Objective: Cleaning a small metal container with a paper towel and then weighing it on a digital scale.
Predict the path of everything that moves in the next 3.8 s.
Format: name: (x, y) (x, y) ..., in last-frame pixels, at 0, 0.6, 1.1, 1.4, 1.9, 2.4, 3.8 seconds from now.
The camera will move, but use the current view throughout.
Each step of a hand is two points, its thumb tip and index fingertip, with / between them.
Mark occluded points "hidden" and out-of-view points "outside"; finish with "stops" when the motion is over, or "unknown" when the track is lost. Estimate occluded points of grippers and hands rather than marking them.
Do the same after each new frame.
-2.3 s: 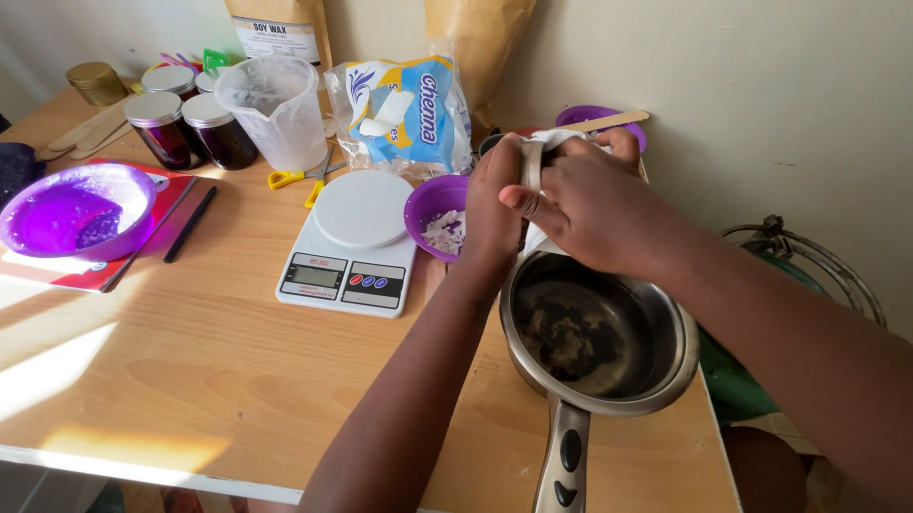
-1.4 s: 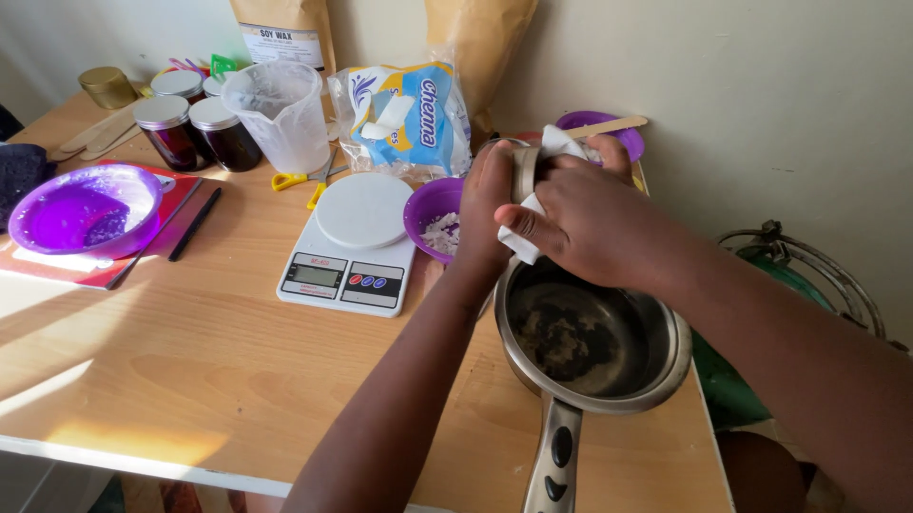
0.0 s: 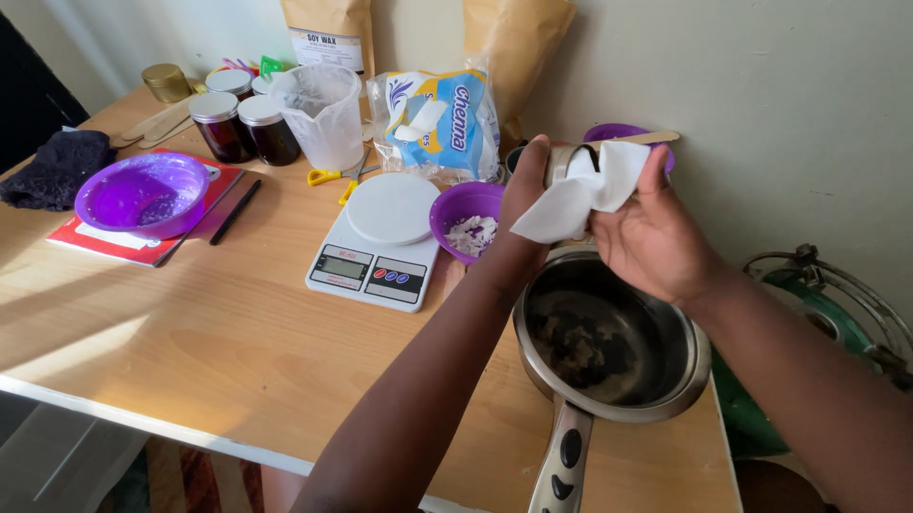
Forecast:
small open gold metal tin: (565, 165) (566, 189) (573, 167) (578, 153) (567, 122) (563, 152) (659, 176)
white paper towel: (582, 191) (586, 213) (562, 186) (571, 207) (581, 163) (615, 130) (710, 115)
left hand: (547, 139)/(559, 162) (565, 146)/(583, 156) (546, 135)/(563, 149) (565, 127)/(580, 149) (548, 109)/(573, 109) (551, 112)/(546, 149) (615, 157)/(611, 171)
right hand: (652, 147)/(551, 144) (620, 155)/(554, 202) (639, 135)/(555, 137) (581, 174)/(585, 216) (579, 148)/(561, 146) (627, 187)/(578, 179) (698, 109)/(649, 137)

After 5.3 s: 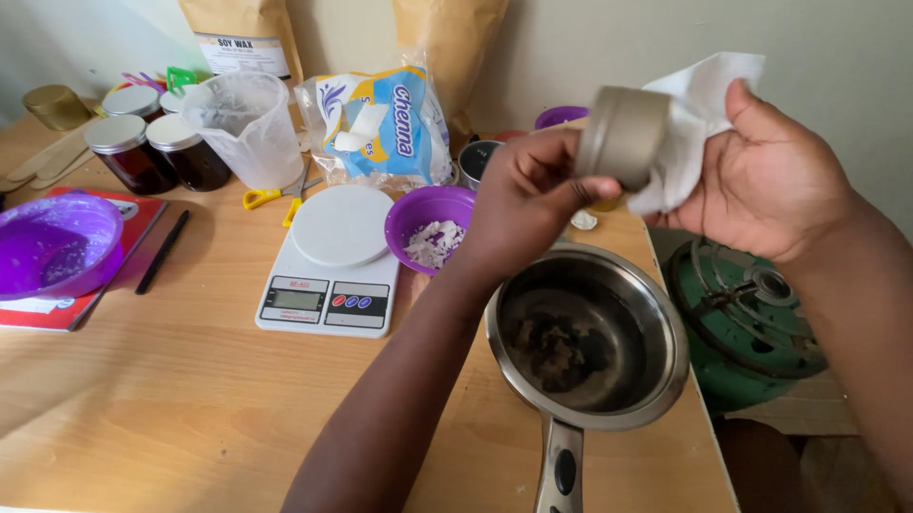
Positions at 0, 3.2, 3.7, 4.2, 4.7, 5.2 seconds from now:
white paper towel: (695, 121) (627, 203) (698, 208) (700, 215) (707, 205) (713, 205)
steel saucepan with long handle: (586, 336) hidden hidden hidden (817, 249) (825, 252)
left hand: (619, 187)/(608, 181) (624, 209)/(604, 188) (706, 219)/(688, 211) (733, 226)/(710, 217) (742, 217)/(716, 216) (749, 215)/(724, 217)

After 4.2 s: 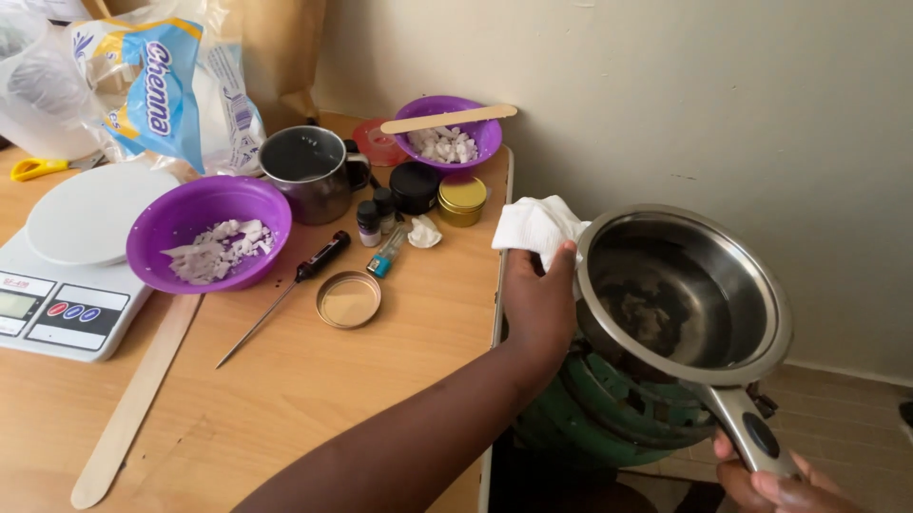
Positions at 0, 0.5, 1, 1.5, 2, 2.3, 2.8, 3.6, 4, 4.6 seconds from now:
white paper towel: (539, 228) (577, 216) (592, 217) (599, 218) (606, 211) (615, 220) (614, 223) (615, 221) (607, 231) (611, 225)
steel saucepan with long handle: hidden (701, 278) (713, 282) (721, 281) (723, 279) (736, 286) stops
left hand: (568, 244)/(556, 231) (608, 233)/(591, 229) (623, 232)/(607, 231) (630, 232)/(617, 236) (638, 228)/(619, 232) (649, 235)/(628, 239) (646, 239)/(631, 250) (649, 238)/(630, 239) (639, 246)/(622, 250) (645, 238)/(628, 243)

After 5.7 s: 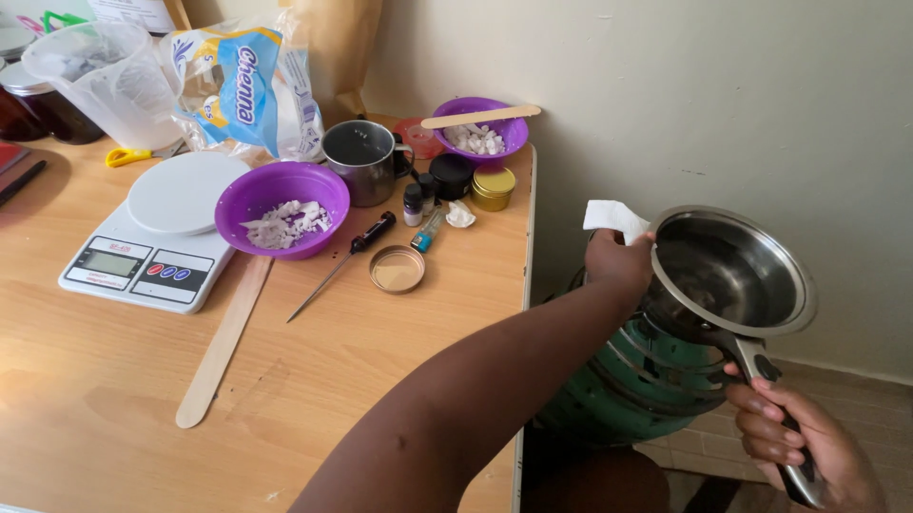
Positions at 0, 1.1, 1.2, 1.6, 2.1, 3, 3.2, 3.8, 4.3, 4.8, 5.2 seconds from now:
white paper towel: (615, 219) (613, 217) (611, 216) (608, 208) (461, 191) (310, 193) (285, 211) (346, 231) (344, 224) (255, 229) (272, 221)
left hand: (647, 234)/(629, 240) (641, 231)/(624, 237) (640, 229)/(622, 234) (624, 215)/(607, 219) (487, 186)/(442, 191) (306, 200)/(324, 217) (295, 221)/(306, 242) (324, 271)/(325, 284) (338, 283)/(339, 249) (334, 264)/(319, 254) (338, 273)/(319, 275)
right hand: (757, 380)/(731, 373) (787, 371)/(751, 370) (773, 357)/(757, 359) (686, 274)/(705, 290) (451, 158)/(455, 130) (313, 171)/(301, 162) (278, 207)/(284, 176) (341, 191)/(328, 185) (339, 212)/(323, 213) (249, 258)/(258, 228) (289, 219)/(296, 212)

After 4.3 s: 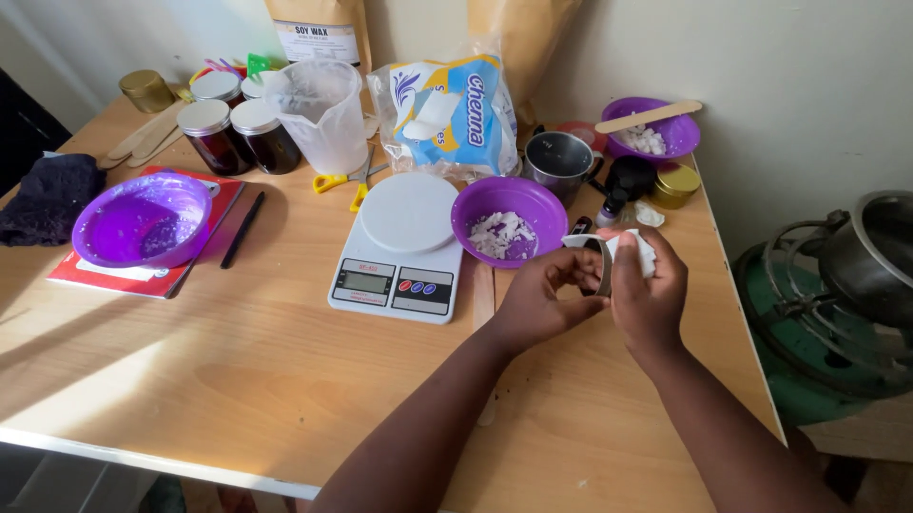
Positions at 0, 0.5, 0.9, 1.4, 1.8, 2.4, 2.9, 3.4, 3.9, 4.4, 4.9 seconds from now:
small open gold metal tin: (599, 268) (602, 268) (605, 269) (608, 270) (594, 277) (602, 274) (609, 272) (621, 276) (615, 278) (611, 276) (607, 274)
white paper towel: (628, 252) (589, 267) (584, 257) (635, 256) (614, 258) (580, 254) (627, 253) (637, 253) (633, 253) (595, 264) (631, 265)
left hand: (612, 306)/(607, 274) (587, 286)/(578, 279) (594, 295)/(591, 299) (589, 296)/(613, 305) (607, 308)/(604, 286) (589, 268)/(587, 267) (605, 296)/(625, 300) (603, 302)/(621, 302) (620, 309)/(617, 291) (605, 284)/(598, 269) (596, 299)/(618, 308)
right hand: (623, 242)/(600, 243) (608, 295)/(573, 264) (615, 256)/(604, 247) (623, 223)/(593, 231) (613, 240)/(598, 246) (584, 285)/(562, 257) (633, 229)/(600, 231) (623, 226)/(609, 244) (652, 230)/(620, 248) (584, 280)/(564, 261) (621, 230)/(588, 234)

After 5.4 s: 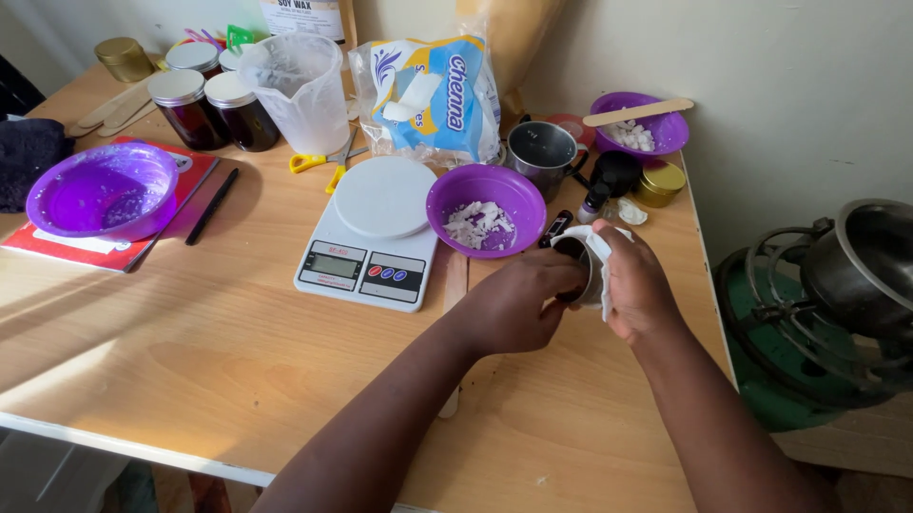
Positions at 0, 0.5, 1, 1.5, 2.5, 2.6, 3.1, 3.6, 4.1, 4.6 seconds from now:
small open gold metal tin: (575, 269) (578, 266) (557, 270) (595, 265) (586, 240) (576, 249) (580, 256) (535, 245) (525, 250) (517, 243)
white paper towel: (599, 256) (607, 242) (575, 247) (627, 262) (616, 262) (619, 263) (641, 238) (670, 214) (535, 253) (511, 278)
left hand: (571, 300)/(583, 296) (594, 305)/(589, 290) (570, 279)/(576, 285) (576, 297)/(597, 300) (577, 277)/(577, 240) (591, 292)/(573, 199) (581, 277)/(580, 227) (499, 232)/(561, 200) (513, 215)/(549, 213) (506, 210)/(540, 205)
right hand: (597, 219)/(587, 229) (611, 215)/(589, 232) (569, 254)/(558, 221) (612, 221)/(582, 239) (598, 227)/(593, 230) (604, 221)/(590, 222) (636, 217)/(666, 215) (702, 207)/(733, 198) (506, 296)/(524, 270) (553, 287)/(485, 268)

